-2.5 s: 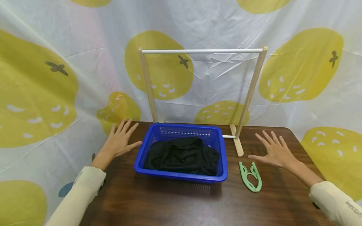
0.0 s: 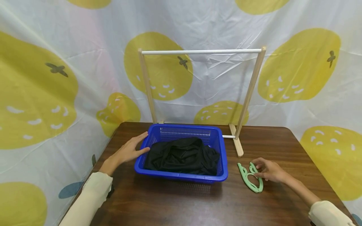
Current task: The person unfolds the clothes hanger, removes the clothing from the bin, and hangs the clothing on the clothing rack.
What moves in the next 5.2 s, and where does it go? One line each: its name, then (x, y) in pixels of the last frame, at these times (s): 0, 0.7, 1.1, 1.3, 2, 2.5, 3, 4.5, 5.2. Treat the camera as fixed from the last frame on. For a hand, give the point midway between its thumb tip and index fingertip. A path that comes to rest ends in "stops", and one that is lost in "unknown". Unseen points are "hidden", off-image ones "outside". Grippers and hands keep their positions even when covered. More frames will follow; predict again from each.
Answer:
green folding clothes hanger: (251, 178) (251, 178) (252, 175) (251, 176) (245, 157) (234, 148) (220, 144) (192, 139) (185, 139)
right hand: (251, 165) (250, 166) (252, 162) (251, 161) (249, 144) (239, 137) (227, 132) (198, 128) (192, 127)

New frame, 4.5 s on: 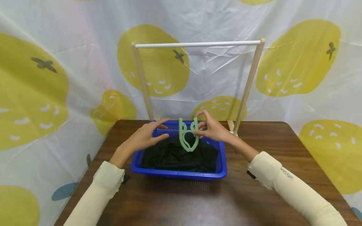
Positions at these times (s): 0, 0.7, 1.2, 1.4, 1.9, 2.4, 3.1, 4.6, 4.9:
green folding clothes hanger: (189, 136) (182, 136) (185, 138) (185, 138) (189, 134) (188, 133) (185, 130) (190, 131) (188, 131)
left hand: (172, 127) (179, 126) (170, 128) (166, 131) (164, 137) (172, 137) (168, 133) (175, 135) (175, 135)
right hand: (196, 125) (189, 124) (196, 120) (199, 119) (204, 114) (204, 114) (207, 121) (193, 130) (190, 129)

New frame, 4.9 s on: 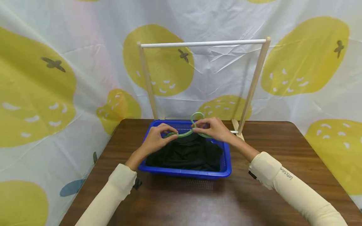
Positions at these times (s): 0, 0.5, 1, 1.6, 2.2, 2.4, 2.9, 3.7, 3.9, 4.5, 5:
left hand: (180, 134) (179, 134) (180, 130) (186, 127) (166, 121) (162, 122) (156, 129) (163, 134) (170, 135) (172, 137) (181, 132)

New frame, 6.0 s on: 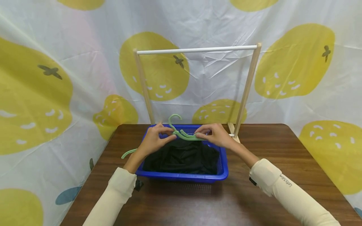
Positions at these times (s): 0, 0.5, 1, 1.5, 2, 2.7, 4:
green folding clothes hanger: (176, 132) (177, 133) (178, 134) (176, 135) (172, 134) (171, 131) (186, 131)
right hand: (197, 134) (192, 130) (189, 129) (200, 122) (215, 122) (219, 132) (208, 136)

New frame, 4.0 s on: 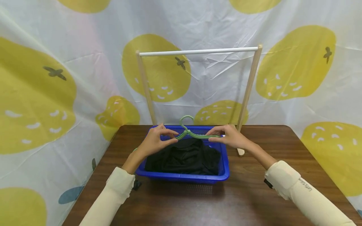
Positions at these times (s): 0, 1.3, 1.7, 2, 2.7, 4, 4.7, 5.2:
green folding clothes hanger: (187, 132) (219, 133) (228, 137) (228, 137) (212, 133) (205, 131) (203, 130) (199, 130)
left hand: (180, 137) (169, 150) (170, 156) (170, 151) (177, 139) (178, 139) (177, 135) (175, 136)
right hand: (209, 137) (220, 134) (229, 137) (228, 138) (213, 133) (208, 131) (205, 131) (202, 130)

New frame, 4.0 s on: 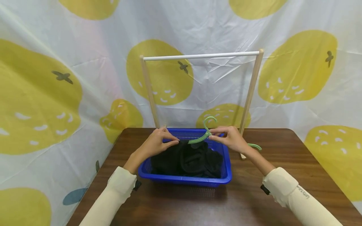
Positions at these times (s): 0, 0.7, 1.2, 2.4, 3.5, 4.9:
green folding clothes hanger: (208, 134) (205, 133) (202, 132) (196, 132) (187, 131) (175, 125)
black garment: (186, 159) (185, 158) (185, 157) (185, 156) (183, 155) (181, 153)
left hand: (181, 141) (179, 137) (177, 138) (179, 140) (187, 132) (177, 126)
right hand: (210, 134) (208, 134) (205, 132) (199, 132) (190, 131) (206, 142)

